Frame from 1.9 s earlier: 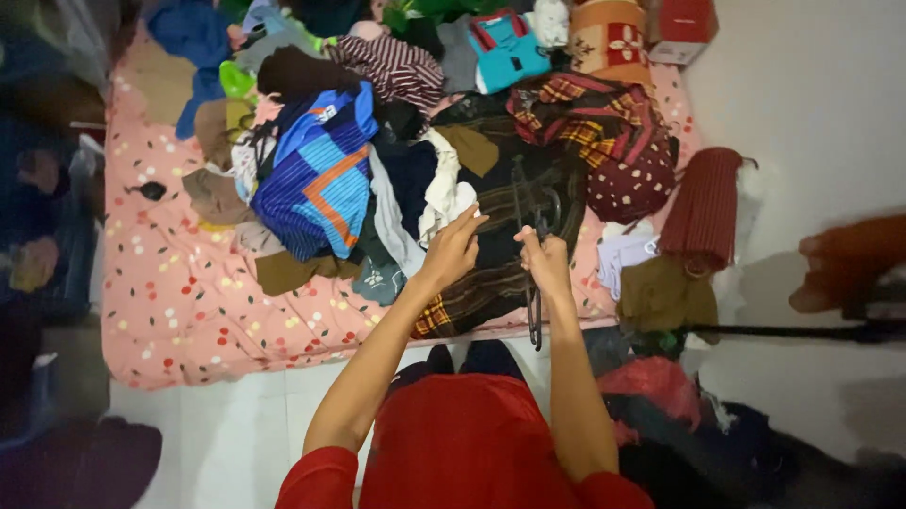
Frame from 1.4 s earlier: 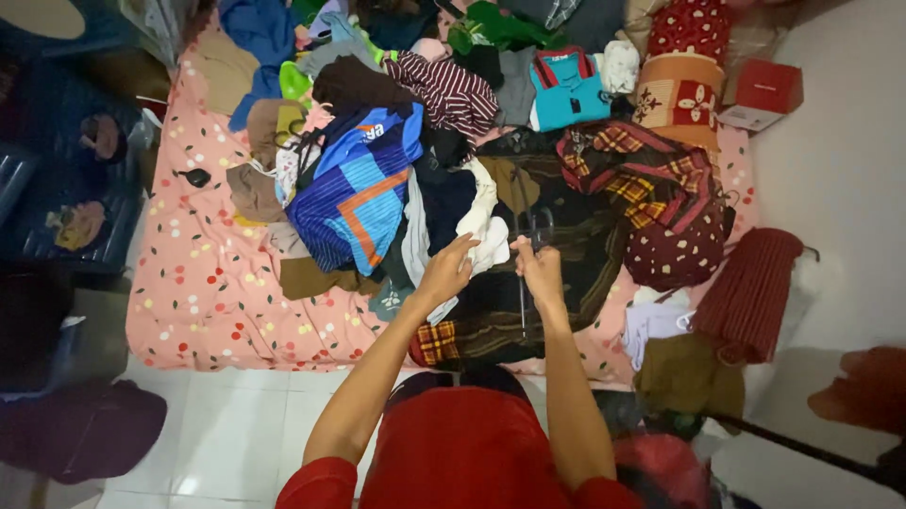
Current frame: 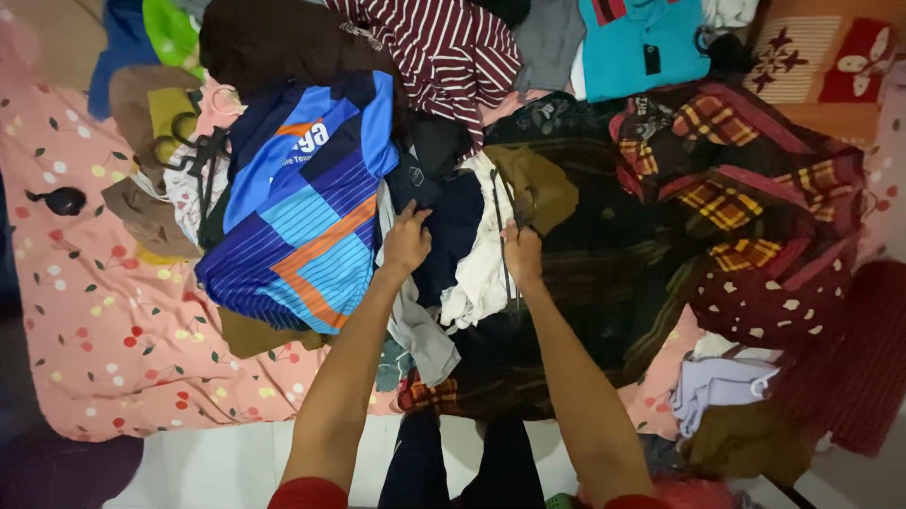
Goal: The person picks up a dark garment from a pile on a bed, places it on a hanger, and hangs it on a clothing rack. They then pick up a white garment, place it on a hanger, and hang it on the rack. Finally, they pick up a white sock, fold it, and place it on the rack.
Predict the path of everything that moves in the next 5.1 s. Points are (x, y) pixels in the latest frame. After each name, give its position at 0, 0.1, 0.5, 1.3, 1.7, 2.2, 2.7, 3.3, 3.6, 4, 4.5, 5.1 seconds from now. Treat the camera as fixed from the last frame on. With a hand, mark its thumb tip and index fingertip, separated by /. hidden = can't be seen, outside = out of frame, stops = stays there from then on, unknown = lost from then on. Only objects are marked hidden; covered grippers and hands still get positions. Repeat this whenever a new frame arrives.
dark navy shorts: (428, 158) (428, 158) (428, 158) (427, 182) (415, 265) (408, 431) outside outside (513, 366) (512, 410) (480, 389) (456, 503)
black plastic hanger: (505, 233) (503, 228) (500, 218) (499, 222) (482, 307) (447, 335) hidden hidden outside (770, 385) (685, 309) (529, 319)
black plastic hanger: (508, 233) (506, 228) (503, 218) (502, 221) (486, 307) (454, 335) hidden hidden outside (781, 397) (691, 318) (542, 327)
left hand: (426, 230)/(430, 212) (427, 228)/(432, 214) (428, 229)/(419, 203) (449, 238)/(451, 227) (485, 325)/(489, 310) (376, 445)/(342, 387) (446, 371)/(400, 276) (506, 372)/(511, 317) (479, 394)/(489, 333) (460, 387)/(483, 325) (415, 320)/(440, 275) (484, 371)/(409, 323)
right hand: (512, 218)/(503, 232) (509, 212)/(498, 227) (498, 193)/(490, 208) (487, 214)/(480, 224) (454, 257)/(452, 269) (416, 340)/(420, 331) unknown

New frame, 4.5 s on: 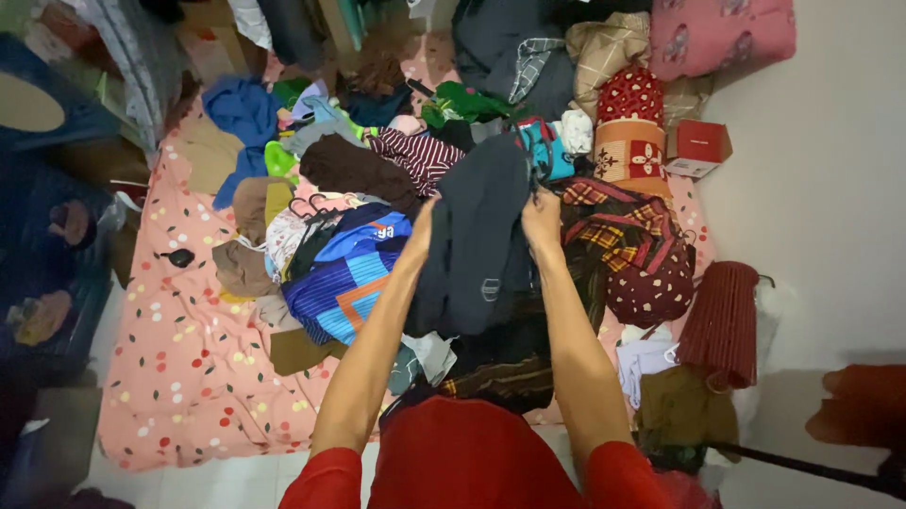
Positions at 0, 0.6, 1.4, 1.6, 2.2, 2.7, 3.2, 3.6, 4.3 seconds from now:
dark navy shorts: (474, 240) (469, 284) (454, 290) (453, 284) (446, 280) (456, 285) (468, 281) (457, 279) (483, 295)
black plastic hanger: (534, 177) (487, 181) (490, 195) (487, 199) (479, 205) (477, 211) (480, 199) (480, 211) (501, 210)
black plastic hanger: (537, 180) (491, 183) (493, 197) (491, 201) (482, 206) (481, 213) (484, 201) (484, 212) (505, 210)
left hand: (447, 205)/(455, 190) (474, 181)/(454, 160) (480, 190)/(464, 167) (474, 191)/(464, 181) (443, 178)/(440, 173) (443, 195)/(434, 204) (448, 211)/(449, 202) (443, 219)/(442, 214) (479, 205)/(481, 212)
right hand: (527, 189)/(517, 194) (490, 196)/(483, 201) (491, 204)/(492, 210) (489, 211)/(486, 213) (478, 217)/(478, 230) (492, 227)/(487, 225) (489, 216)/(493, 218) (494, 230)/(490, 225) (485, 219)/(479, 214)

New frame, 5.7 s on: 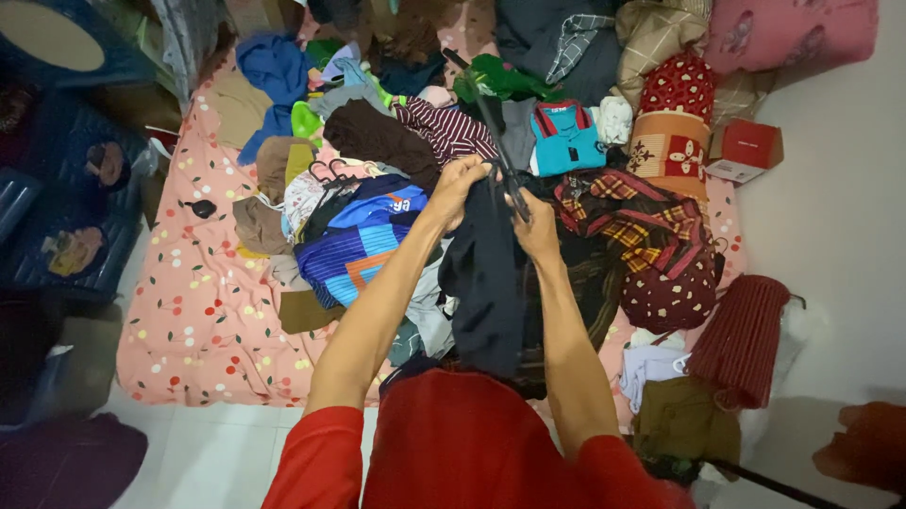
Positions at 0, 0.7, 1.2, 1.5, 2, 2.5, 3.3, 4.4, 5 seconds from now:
dark navy shorts: (488, 276) (452, 220) (435, 255) (429, 259) (427, 242) (431, 253) (594, 359) outside outside
black plastic hanger: (507, 170) (553, 159) (545, 169) (540, 171) (552, 178) (508, 215) (699, 383) outside outside
black plastic hanger: (511, 173) (637, 150) (623, 134) (617, 133) (629, 178) (611, 184) (728, 403) outside outside
left hand: (498, 166)/(490, 174) (447, 185)/(431, 181) (448, 220)/(437, 208) (430, 222)/(426, 216) (411, 201)/(410, 199) (508, 197)/(496, 194) (705, 361)/(699, 361) outside outside
right hand: (507, 199)/(508, 212) (621, 158)/(601, 168) (605, 146)/(582, 161) (591, 152)/(571, 170) (636, 165)/(615, 169) (589, 187)/(582, 195) (718, 407)/(698, 419) outside outside

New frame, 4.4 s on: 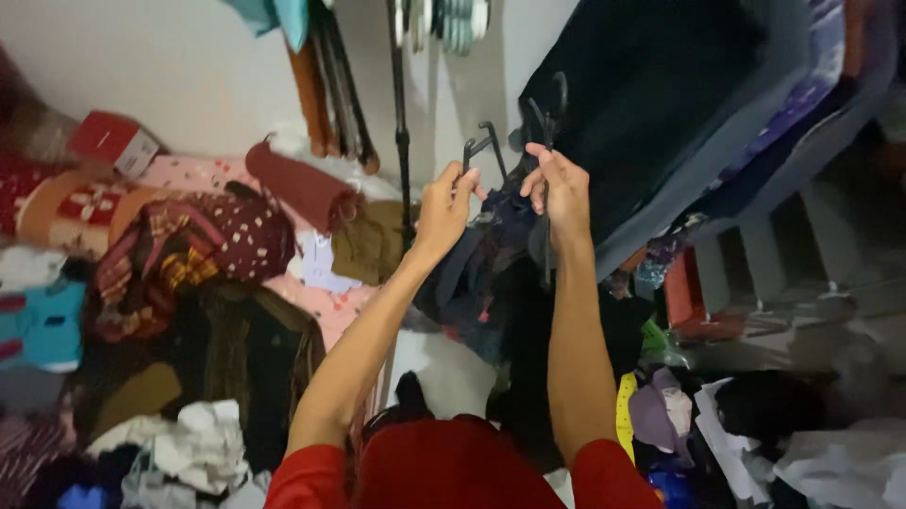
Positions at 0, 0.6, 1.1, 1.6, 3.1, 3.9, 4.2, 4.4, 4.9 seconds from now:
dark navy shorts: (474, 276) (460, 223) (475, 196) (485, 187) (406, 191) (340, 285) (322, 308) (321, 314) (366, 294)
black plastic hanger: (473, 167) (466, 130) (499, 94) (499, 89) (482, 144) (369, 237) (362, 264) (356, 250) (385, 217)
black plastic hanger: (546, 177) (532, 53) outside outside (489, 13) hidden hidden hidden hidden
left hand: (473, 171)/(477, 188) (483, 135)/(482, 151) (508, 92)/(497, 119) (508, 82)/(506, 103) (371, 127)/(380, 127) (291, 201)/(299, 196) (268, 225)/(278, 221) (265, 225)/(276, 224) (372, 268)/(357, 240)
right hand: (545, 152)/(528, 146) (531, 6)/(515, 4) outside outside (478, 168)/(475, 176) (358, 269)/(365, 265) (348, 280)/(355, 265) (345, 274)/(354, 266) (385, 241)/(386, 240)

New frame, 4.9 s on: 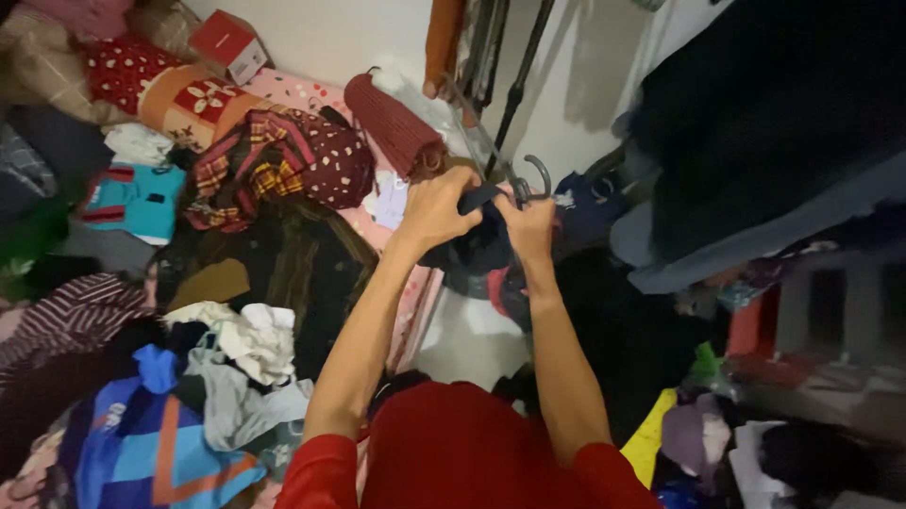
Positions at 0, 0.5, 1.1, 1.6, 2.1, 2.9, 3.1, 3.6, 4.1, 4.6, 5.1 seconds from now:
dark navy shorts: (467, 240) (522, 232) (532, 237) (494, 249) (441, 217) (470, 219) (472, 212) (469, 191) (475, 214) (471, 168) (483, 145)
black plastic hanger: (503, 170) (592, 196) (613, 189) (599, 213) (554, 218) (544, 206) (546, 206) (547, 199) (544, 200) (543, 179) (569, 163)
left hand: (485, 215)/(475, 185) (494, 184)/(499, 169) (461, 202)/(456, 190) (471, 188)/(464, 180) (434, 170)/(420, 160) (458, 158)/(451, 147) (452, 161)/(454, 147) (453, 158)/(459, 139) (447, 151)/(458, 134) (450, 170)/(435, 120) (457, 215)/(451, 206)
right hand: (495, 193)/(497, 192) (579, 207)/(591, 207) (612, 222)/(613, 210) (618, 207)/(608, 234) (578, 210)/(580, 246) (575, 207)/(574, 244) (574, 203)/(573, 242) (571, 199)/(569, 244) (567, 206)/(568, 244) (577, 188)/(562, 211) (603, 173)/(579, 167)

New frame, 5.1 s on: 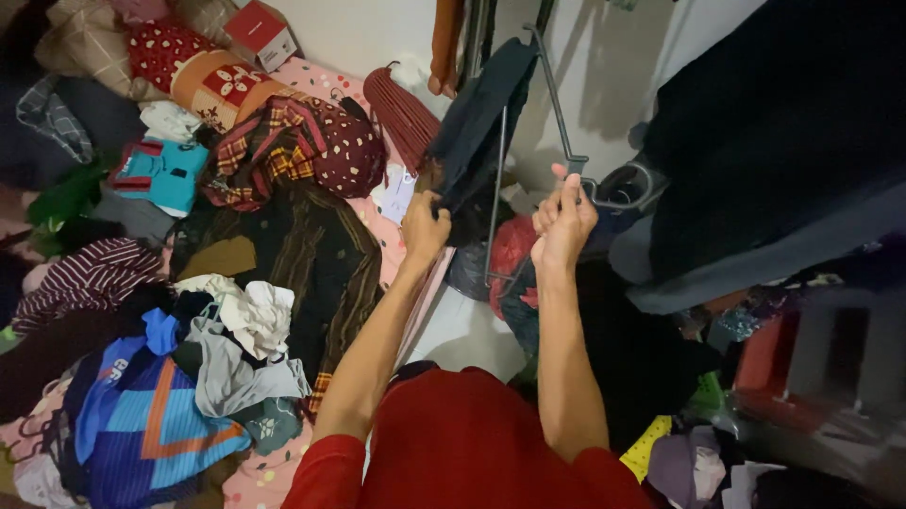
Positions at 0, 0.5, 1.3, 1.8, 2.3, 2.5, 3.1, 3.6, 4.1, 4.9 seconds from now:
dark navy shorts: (474, 141) (512, 161) (524, 147) (592, 153) (594, 156) (572, 167) (527, 262) (496, 263) (511, 245) (497, 249)
black plastic hanger: (542, 163) (560, 165) (583, 160) (643, 165) (650, 164) (630, 156) (550, 188) (531, 191) (510, 178) (562, 175)
left hand: (443, 210)/(438, 200) (453, 213)/(436, 199) (481, 232)/(477, 229) (517, 248)/(505, 251) (530, 252)/(528, 253) (524, 236)/(543, 224) (506, 199)/(497, 155) (492, 186)/(491, 183) (457, 171)/(457, 163) (409, 188)/(412, 190)
right hand: (576, 176)/(554, 167) (594, 180)/(574, 171) (614, 174)/(594, 165) (670, 172)/(654, 159) (670, 170)/(652, 155) (649, 157)/(629, 148) (558, 188)/(554, 226) (567, 226)/(567, 207) (590, 228)/(591, 226) (632, 261)/(627, 266)

